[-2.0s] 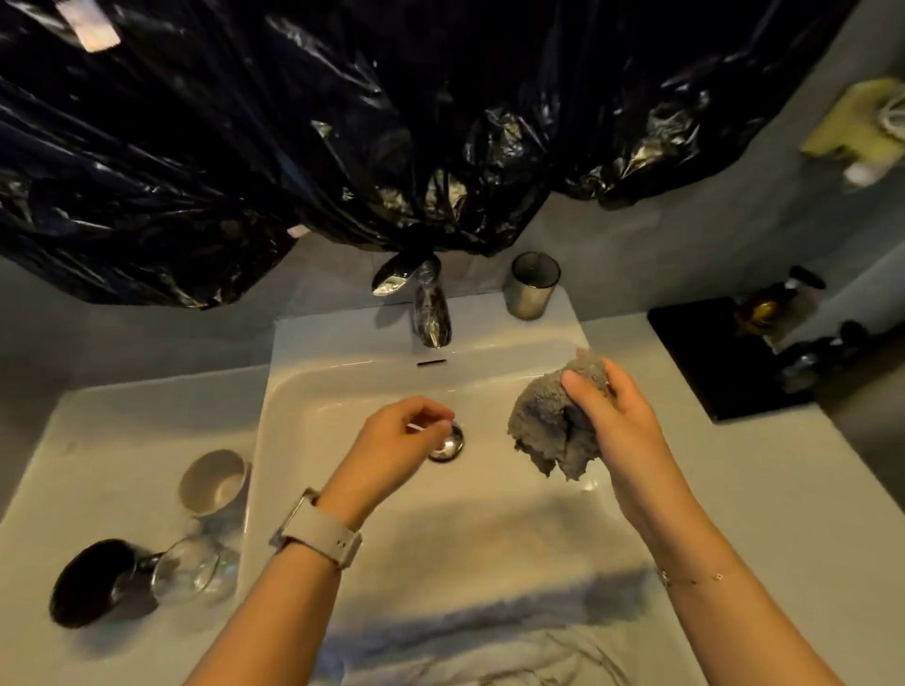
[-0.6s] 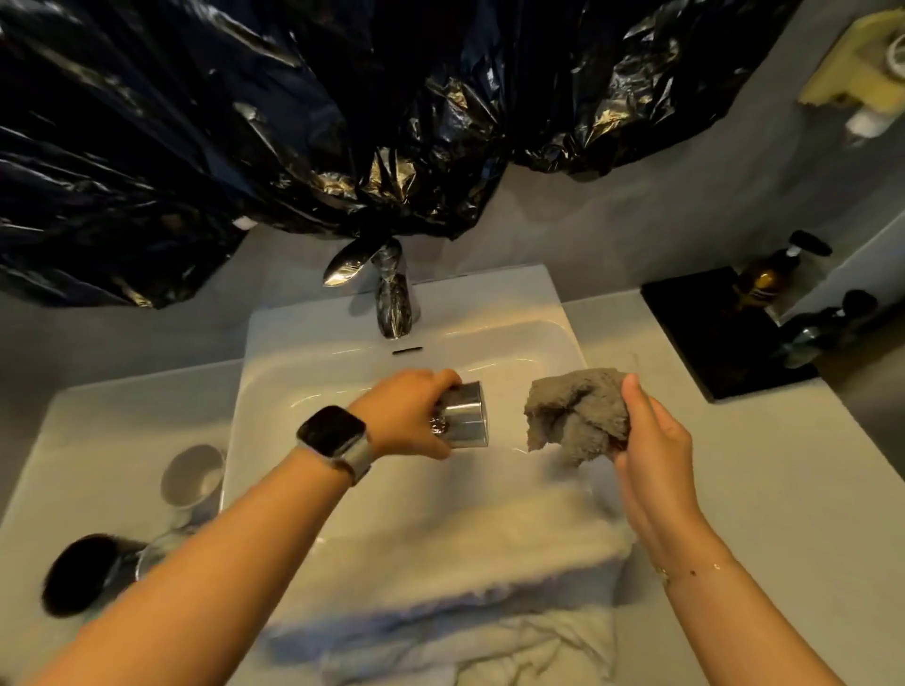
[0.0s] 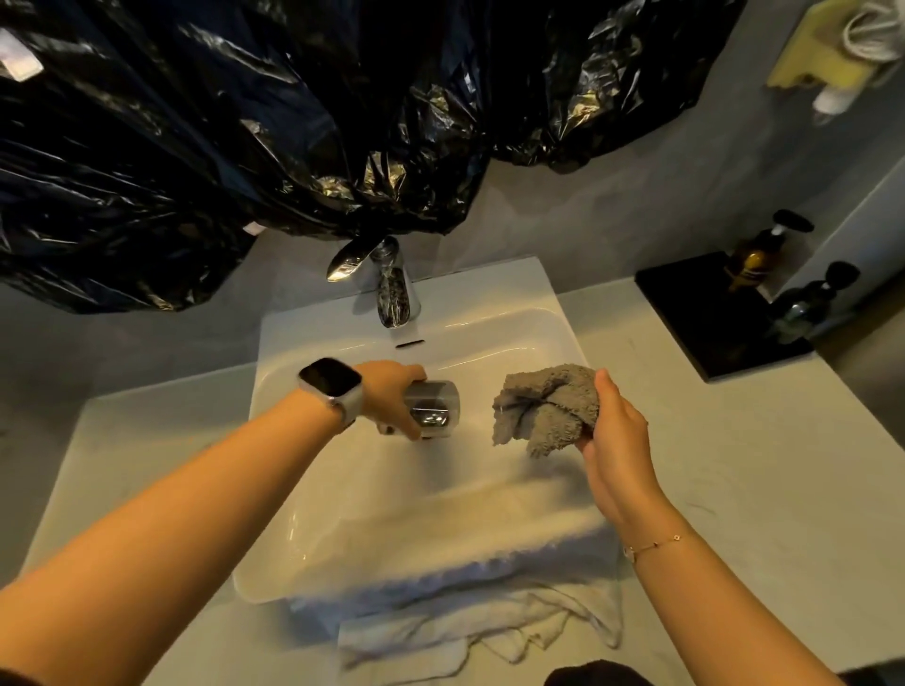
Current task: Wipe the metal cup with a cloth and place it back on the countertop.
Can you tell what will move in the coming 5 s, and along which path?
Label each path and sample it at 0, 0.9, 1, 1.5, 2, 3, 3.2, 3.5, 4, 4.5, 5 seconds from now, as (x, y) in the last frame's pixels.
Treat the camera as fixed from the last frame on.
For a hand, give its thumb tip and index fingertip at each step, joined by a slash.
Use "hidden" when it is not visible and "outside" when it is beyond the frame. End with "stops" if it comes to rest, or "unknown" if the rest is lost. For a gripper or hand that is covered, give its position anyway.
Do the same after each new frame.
dark metallic tumbler: (430, 409) (423, 465) (426, 469) (454, 457) (441, 423) (455, 481) (433, 492) (446, 510) (448, 512) (457, 531) (474, 537)
gray cloth: (546, 407) (497, 464) (496, 491) (486, 501) (459, 475) (497, 527) (500, 530) (498, 565) (495, 563) (504, 574) (526, 591)
left hand: (421, 436)/(423, 391) (429, 424)/(456, 445) (440, 426)/(464, 447) (444, 419)/(483, 440) (441, 385)/(456, 423) (433, 419)/(470, 436) (458, 482)/(460, 435) (423, 444)/(474, 455) (427, 430)/(487, 453) (430, 470)/(492, 474) (436, 452)/(502, 477)
right hand: (598, 373)/(572, 376) (502, 506)/(479, 434) (495, 502)/(476, 432) (476, 523)/(445, 467) (448, 419)/(443, 421) (461, 551)/(447, 467) (475, 537)/(452, 491) (451, 575)/(443, 492) (454, 571)/(445, 494) (467, 587)/(453, 513) (481, 587)/(457, 511)

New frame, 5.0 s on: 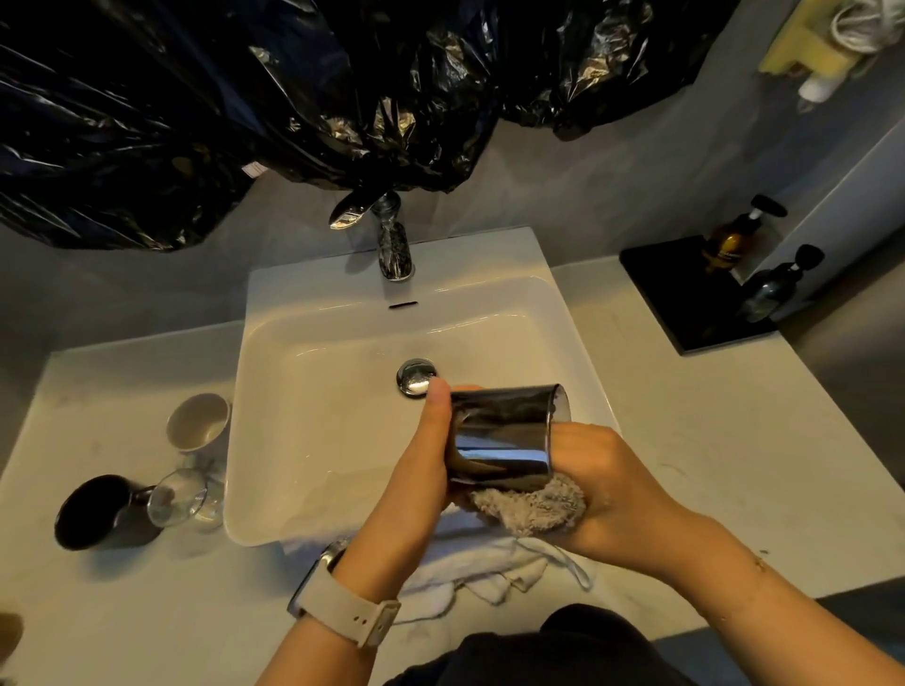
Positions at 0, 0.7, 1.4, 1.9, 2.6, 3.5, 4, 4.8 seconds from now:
dark metallic tumbler: (503, 436) (505, 405) (496, 407) (494, 405) (479, 435) (422, 382) (414, 383) (440, 427)
gray cloth: (534, 505) (520, 468) (530, 457) (531, 450) (549, 418) (446, 388) (442, 408) (484, 411)
left hand: (452, 379)/(510, 410) (481, 398)/(487, 389) (459, 391)/(477, 407) (464, 387)/(470, 397) (508, 400)/(498, 399) (406, 345)/(459, 360) (402, 361)/(449, 371) (401, 367)/(446, 375)
right hand: (492, 504)/(471, 434) (491, 475)/(474, 428) (511, 443)/(506, 421) (512, 446)/(509, 414) (515, 419)/(522, 394) (449, 415)/(457, 364) (448, 429)/(445, 385) (500, 416)/(498, 387)

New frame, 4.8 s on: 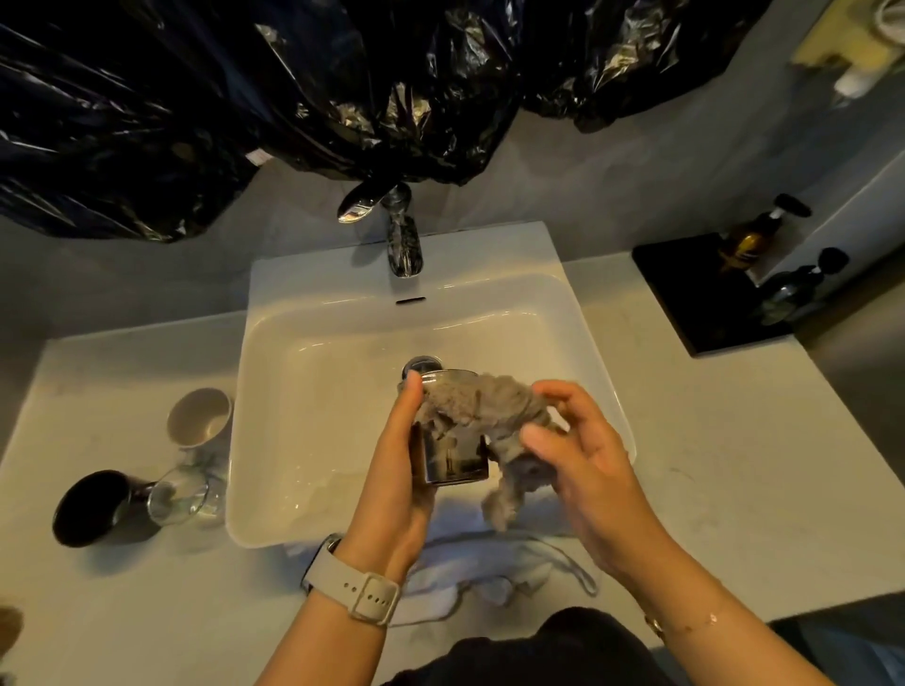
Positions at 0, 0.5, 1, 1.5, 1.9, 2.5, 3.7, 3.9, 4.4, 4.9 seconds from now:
dark metallic tumbler: (452, 436) (451, 405) (457, 412) (482, 405) (445, 378) (450, 392) (500, 411) (496, 404) (508, 424) (502, 426)
gray cloth: (502, 424) (507, 409) (500, 384) (522, 345) (522, 378) (520, 375) (565, 386) (560, 397) (559, 383) (539, 411)
left hand: (414, 374)/(459, 381) (436, 354)/(487, 366) (434, 362)/(477, 361) (494, 364)/(467, 346) (423, 332)/(466, 355) (418, 356)/(455, 369) (492, 372)/(480, 370) (482, 358)/(475, 363) (505, 386)/(497, 376) (538, 431)/(519, 394)
right hand: (520, 432)/(517, 398) (503, 407)/(512, 372) (501, 375)/(498, 349) (528, 337)/(523, 323) (523, 392)/(527, 347) (516, 364)/(521, 332) (522, 395)/(522, 345) (513, 411)/(518, 334) (525, 378)/(534, 324) (500, 375)/(483, 388)

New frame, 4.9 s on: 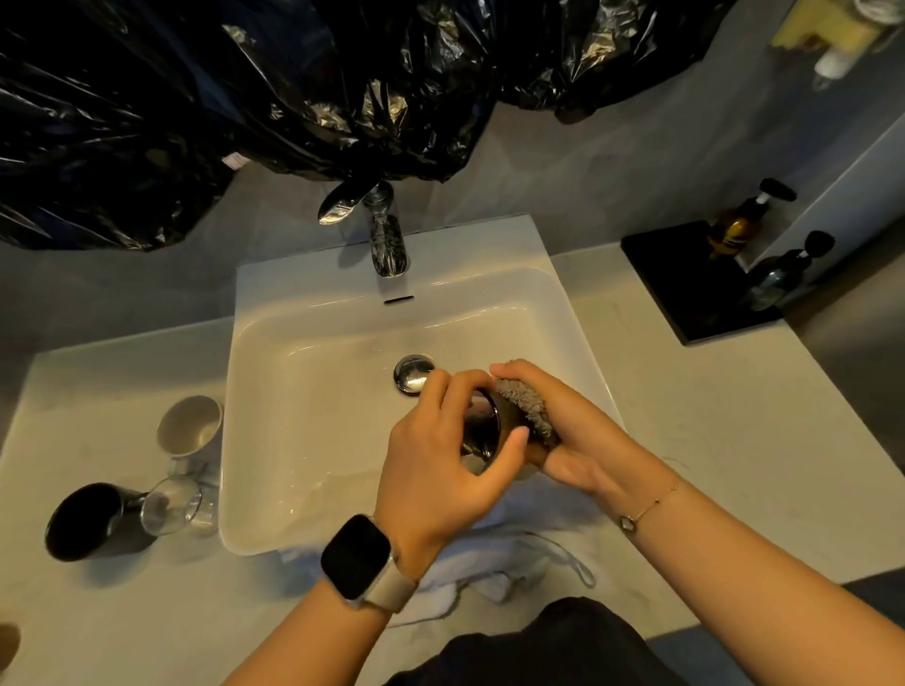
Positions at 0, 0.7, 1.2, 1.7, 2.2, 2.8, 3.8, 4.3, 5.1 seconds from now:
dark metallic tumbler: (488, 424) (476, 414) (470, 370) (462, 374) (460, 373) (465, 402) (462, 399) (431, 386) (432, 381)
gray cloth: (526, 407) (519, 379) (506, 399) (516, 373) (500, 405) (516, 433) (516, 456) (507, 439) (489, 414)
left hand: (524, 428)/(504, 391) (456, 372)/(458, 364) (445, 357)/(473, 364) (448, 366)/(430, 374) (470, 369)/(443, 367) (490, 421)/(458, 363) (439, 378)/(445, 333) (459, 384)/(437, 348) (414, 364)/(416, 352)
right hand: (486, 373)/(469, 386) (500, 335)/(467, 375) (527, 368)/(526, 348) (540, 336)/(495, 341) (508, 349)/(491, 359) (486, 369)/(463, 378) (483, 410)/(485, 370) (489, 375)/(500, 379) (461, 383)/(456, 384)

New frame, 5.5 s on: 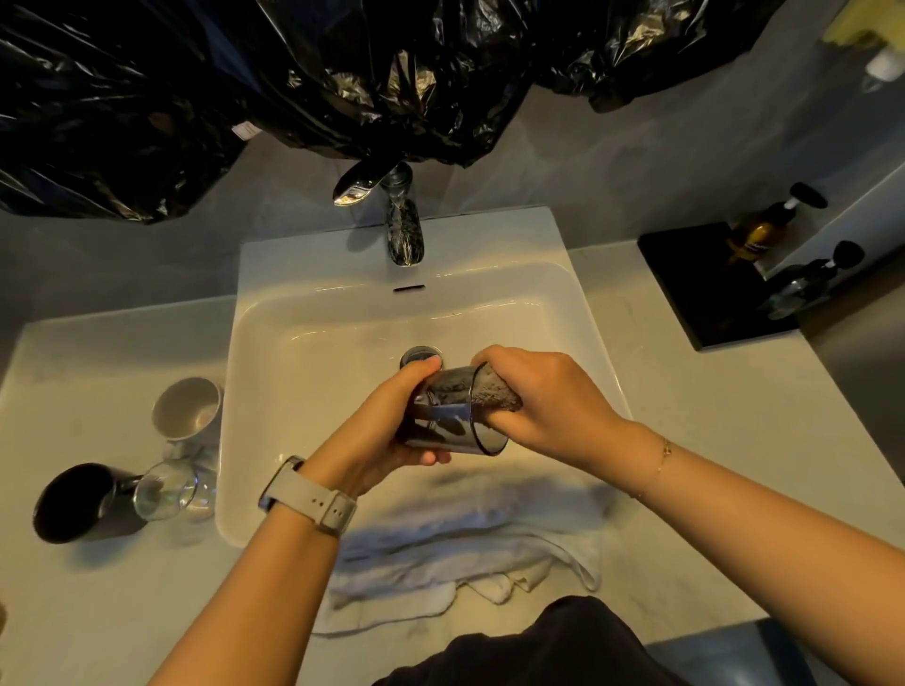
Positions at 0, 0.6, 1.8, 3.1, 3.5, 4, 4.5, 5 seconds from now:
dark metallic tumbler: (452, 412) (458, 409) (452, 408) (516, 422) (529, 431) (211, 487) outside (81, 402)
gray cloth: (484, 390) (501, 390) (501, 389) (678, 435) (670, 439) (672, 475) (672, 475) hidden
left hand: (444, 359)/(467, 399) (444, 352)/(463, 388) (440, 347)/(463, 381) (491, 391)/(540, 415) (526, 433)/(535, 426) (165, 536)/(269, 431) (25, 497)/outside (113, 430)/(71, 380)
right hand: (482, 404)/(476, 379) (489, 406)/(480, 377) (482, 394)/(476, 383) (685, 443)/(681, 431) (665, 434)/(659, 409) (426, 495)/(404, 475) (144, 491)/(151, 460) (118, 533)/(164, 452)

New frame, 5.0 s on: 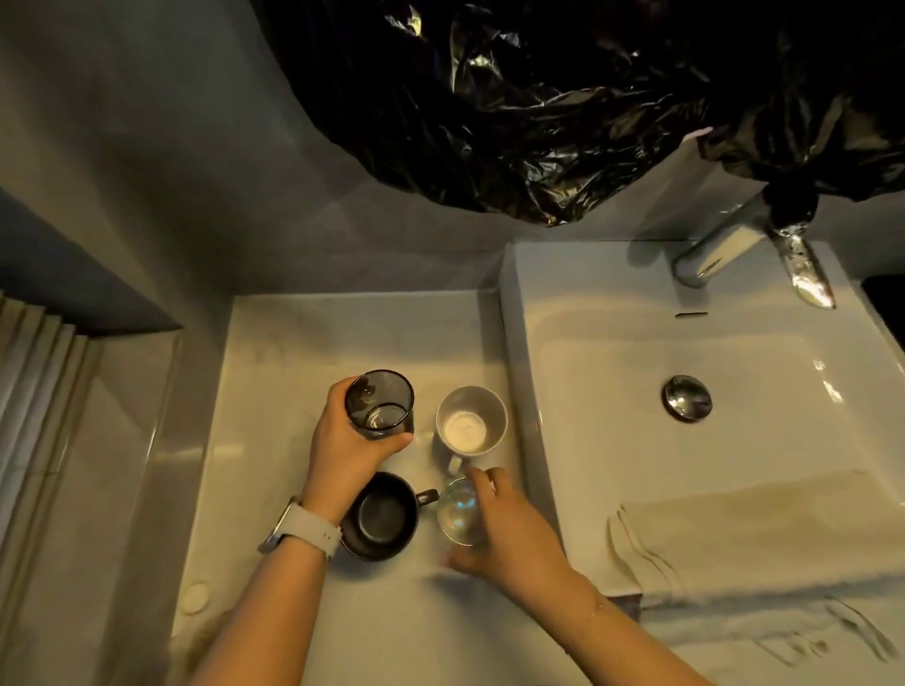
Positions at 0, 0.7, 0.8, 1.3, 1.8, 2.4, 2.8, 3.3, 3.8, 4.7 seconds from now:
dark metallic tumbler: (380, 406) (396, 338) (407, 330) (430, 294) stops
clear glass: (464, 512) (465, 329) (462, 328) (470, 292) (483, 292) stops
white mug: (471, 421) (471, 421) (471, 421) (471, 421) (471, 421) (471, 421) (471, 421) (482, 439) (479, 461) (373, 311)
black mug: (379, 515) (379, 515) (379, 515) (379, 515) (379, 515) (379, 515) (379, 515) (342, 527) (330, 532) (305, 316)
left hand: (412, 440)/(369, 380) (423, 373)/(382, 321) (433, 365)/(395, 314) (446, 319)/(410, 282) (435, 326)/(403, 293) (456, 526)/(446, 508) (452, 505)/(434, 477) (405, 556)/(390, 535) (360, 572)/(387, 582) (306, 352)/(319, 359)
right hand: (440, 559)/(459, 469) (456, 353)/(467, 292) (455, 349)/(461, 298) (472, 296)/(470, 269) (476, 314)/(475, 297) (497, 505)/(484, 497) (447, 466)/(450, 478) (488, 481)/(473, 492) (487, 505)/(472, 521) (376, 343)/(365, 357)

